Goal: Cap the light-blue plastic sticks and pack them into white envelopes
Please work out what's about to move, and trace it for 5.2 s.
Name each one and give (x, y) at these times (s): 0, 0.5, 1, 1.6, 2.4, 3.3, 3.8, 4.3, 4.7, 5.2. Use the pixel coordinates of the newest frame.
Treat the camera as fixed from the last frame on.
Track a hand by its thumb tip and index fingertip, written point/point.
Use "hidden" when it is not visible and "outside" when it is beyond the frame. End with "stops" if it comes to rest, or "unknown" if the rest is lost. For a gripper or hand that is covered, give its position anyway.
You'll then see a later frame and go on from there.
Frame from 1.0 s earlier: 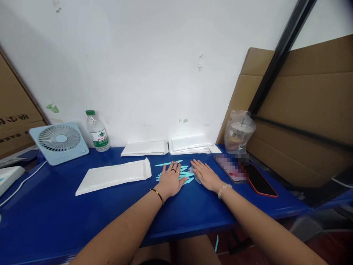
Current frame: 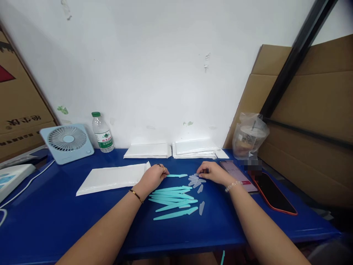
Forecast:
light-blue plastic stick: hidden (180, 185) (179, 185) (179, 182) hidden (180, 172) stops
translucent plastic cap: hidden hidden hidden hidden hidden (197, 173) (194, 182) (194, 184) (191, 183) (190, 184)
left hand: (165, 174)/(169, 175) (173, 183)/(171, 187) (171, 184)/(170, 185) (172, 183)/(170, 184) (185, 195)/(179, 176) (175, 180)/(172, 182) (175, 181)/(172, 184) (177, 190)/(174, 187) (178, 184)/(177, 185) (179, 184)/(178, 185)
right hand: (199, 175)/(197, 174) (199, 181)/(199, 183) (194, 182)/(195, 184) (194, 181)/(194, 184) (194, 181)/(188, 170) (203, 177)/(202, 178) (197, 184)/(197, 183) (198, 186)/(197, 184) (195, 184)/(195, 184) (193, 184)/(193, 184)

